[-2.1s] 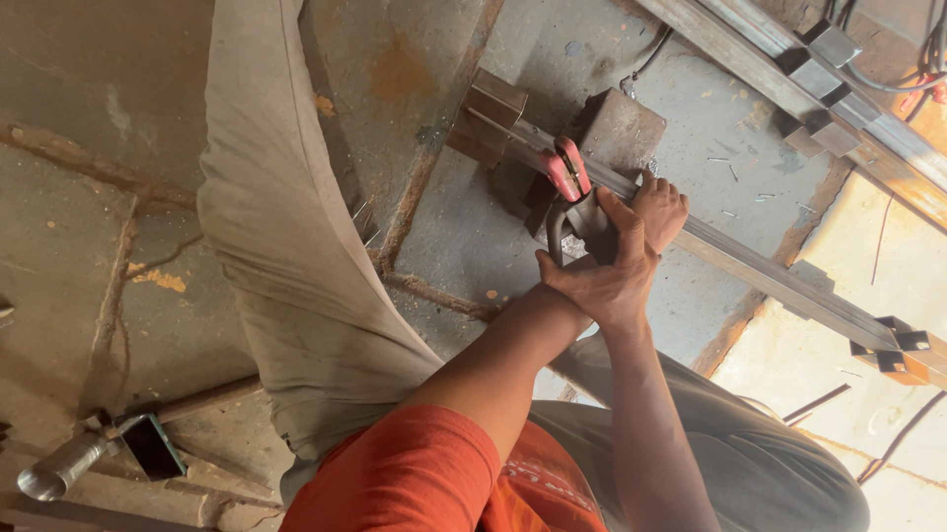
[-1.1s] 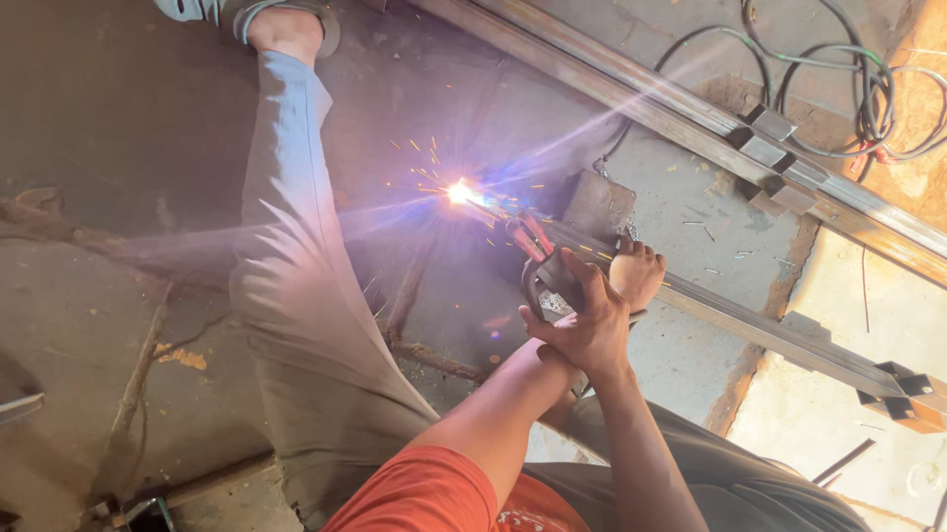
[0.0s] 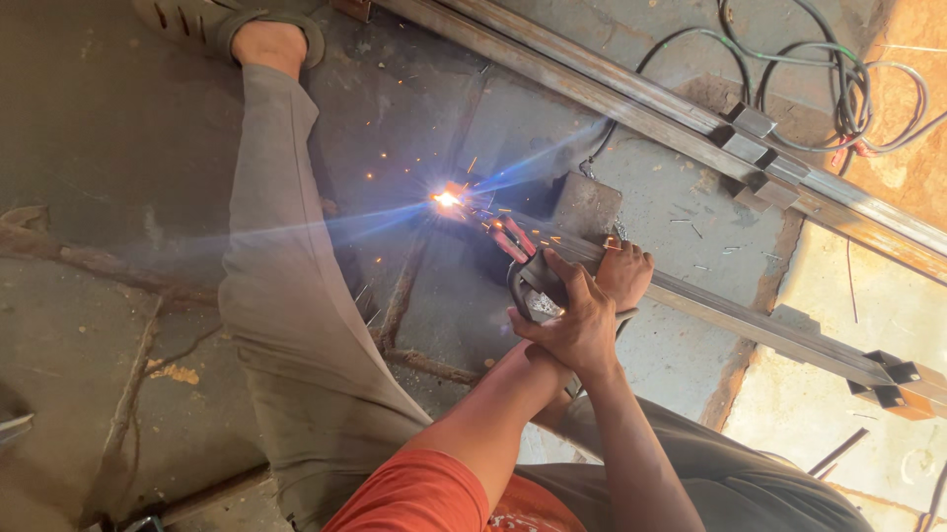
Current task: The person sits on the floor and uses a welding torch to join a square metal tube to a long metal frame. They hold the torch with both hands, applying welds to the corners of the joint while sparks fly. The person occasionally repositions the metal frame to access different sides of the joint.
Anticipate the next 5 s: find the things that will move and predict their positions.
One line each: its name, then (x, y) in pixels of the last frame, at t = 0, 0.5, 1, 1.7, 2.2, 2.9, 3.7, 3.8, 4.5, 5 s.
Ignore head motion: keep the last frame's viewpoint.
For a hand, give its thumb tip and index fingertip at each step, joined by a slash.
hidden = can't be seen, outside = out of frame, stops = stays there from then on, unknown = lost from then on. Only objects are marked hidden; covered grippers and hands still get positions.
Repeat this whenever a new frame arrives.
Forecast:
red and black welding electrode holder: (530, 266) (531, 266) (534, 264) (539, 264) (535, 262) (541, 263) (557, 280) (556, 281) (539, 274) (523, 273)
long square metal tube frame with short tube pieces: (673, 291) (673, 293) (673, 292) (675, 294) (676, 293) (682, 295) (654, 297) (655, 298) (669, 299) (670, 297)
left hand: (552, 275)/(566, 278) (550, 277)/(567, 278) (550, 278)/(568, 277) (548, 278)/(569, 274) (549, 280)/(572, 273) (553, 281)/(578, 272) (571, 262)/(604, 239) (572, 263)/(605, 239) (533, 279)/(568, 253) (528, 298)/(558, 273)
right hand: (512, 315)/(551, 251) (513, 315)/(554, 251) (514, 315)/(554, 249) (518, 313)/(563, 254) (518, 314)/(557, 252) (523, 314)/(566, 252) (529, 328)/(579, 272) (529, 329)/(578, 273) (520, 321)/(565, 262) (513, 322)/(548, 261)

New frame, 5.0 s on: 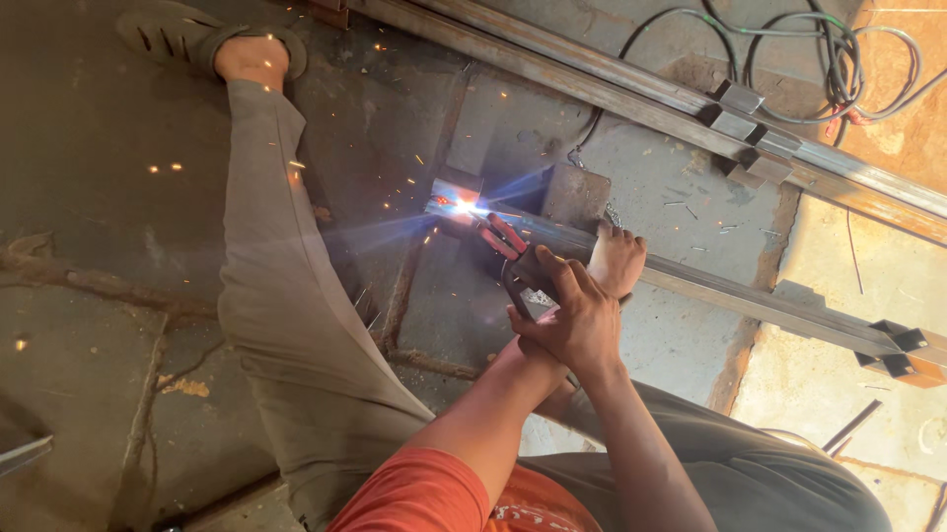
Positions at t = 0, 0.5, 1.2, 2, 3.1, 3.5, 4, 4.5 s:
left hand: (530, 288)/(559, 261) (590, 312)/(593, 294) (575, 345)/(582, 321) (602, 293)/(615, 266) (632, 258)/(630, 246) (635, 252)/(632, 241) (639, 246)/(635, 238) (635, 243)/(631, 239)

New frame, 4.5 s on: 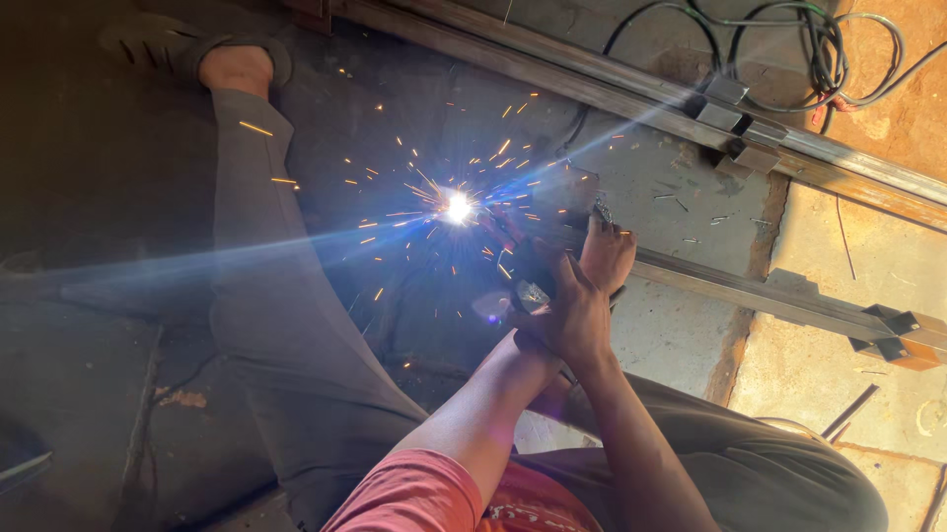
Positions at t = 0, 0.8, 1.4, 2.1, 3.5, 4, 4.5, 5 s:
red and black welding electrode holder: (524, 256) (578, 275) (525, 260) (511, 257) stops
long square metal tube frame with short tube pieces: (666, 269) (644, 286) (636, 272) (633, 270) (650, 268) stops
left hand: (624, 245)/(621, 240) (598, 233)/(609, 243) (580, 262)/(601, 242) (601, 256)/(605, 246) (630, 245)/(627, 236) (628, 245)/(627, 241) (625, 247)/(627, 242) (634, 239)/(631, 239)
right hand: (512, 301)/(540, 244) (534, 312)/(598, 271) (514, 303)/(542, 251) (499, 301)/(526, 243) stops

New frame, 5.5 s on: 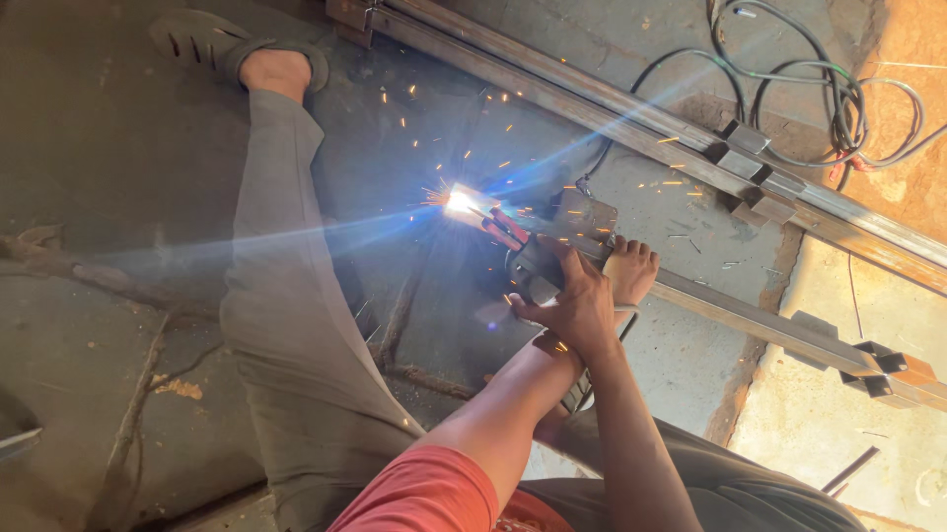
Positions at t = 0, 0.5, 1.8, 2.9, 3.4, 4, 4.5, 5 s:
red and black welding electrode holder: (527, 253) (528, 250) (555, 260) (538, 263) (528, 265) (530, 264) (536, 263) (539, 263)
long square metal tube frame with short tube pieces: (670, 287) (671, 285) (649, 289) (660, 290) (664, 292) stops
left hand: (650, 259)/(649, 254) (651, 258)/(648, 250) (625, 277)/(625, 270) (629, 270)/(629, 261) (635, 267)/(637, 253) (634, 272)/(637, 254) stops
right hand: (513, 300)/(548, 238) (514, 298)/(548, 237) (529, 309)/(568, 252) (524, 305)/(552, 249) (520, 306)/(545, 247) (522, 308)/(548, 249) (523, 303)/(545, 254) (522, 301)/(548, 247)

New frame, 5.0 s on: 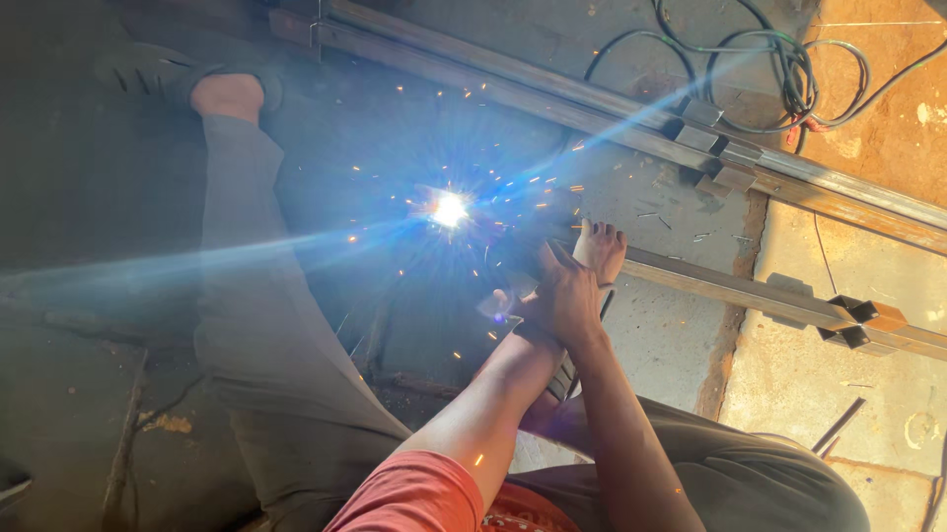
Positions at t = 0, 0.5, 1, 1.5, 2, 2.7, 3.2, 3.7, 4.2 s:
red and black welding electrode holder: (512, 251) (505, 249) (512, 251) (534, 236) (588, 228) (635, 268) (489, 297) (473, 297) (470, 293)
long square metal tube frame with short tube pieces: (650, 266) (645, 267) (648, 268) (638, 264) (624, 266) (628, 276) stops
left hand: (609, 256)/(607, 235) (617, 246)/(614, 232) (608, 252)/(613, 234) (519, 257)/(568, 228) (573, 198)/(600, 203) (578, 289)/(586, 256) (290, 423)/(272, 388) (256, 399)/(220, 374) (255, 398)/(218, 373)
right hand: (500, 291)/(520, 233) (499, 296)/(522, 232) (503, 293)/(523, 236) (512, 283)/(558, 229) (532, 268)/(612, 224) (569, 280)/(640, 266) (447, 310)/(500, 297) (432, 312)/(481, 293) (428, 309)/(477, 288)

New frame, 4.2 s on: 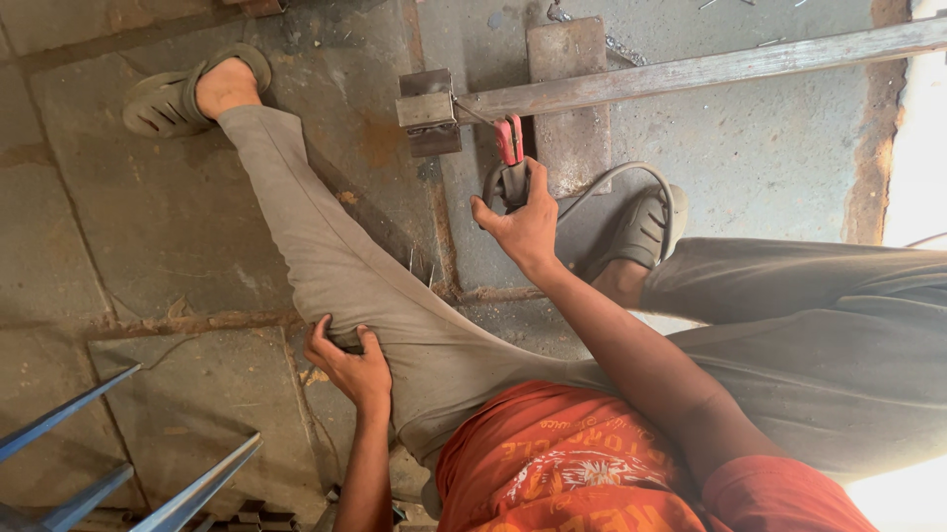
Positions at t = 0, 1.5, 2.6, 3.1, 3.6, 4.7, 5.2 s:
red and black welding electrode holder: (512, 168) (505, 171) (503, 171) (498, 169) (536, 157) (880, 73) (557, 155)
long square metal tube frame with short tube pieces: (685, 72) (685, 72) (685, 72) (685, 72) (685, 72) (682, 75) (655, 72)
left hand: (362, 329)/(325, 317) (360, 329)/(325, 318) (362, 325)/(327, 313) (362, 319)/(325, 308) (364, 319)/(329, 307) (655, 61)/(648, 51) (520, 281)/(512, 244)
right hand: (475, 201)/(519, 160) (471, 205)/(514, 164) (470, 207)/(514, 166) (467, 205)/(508, 163) (492, 182)/(543, 153) (865, 32)/outside (517, 172)/(576, 142)

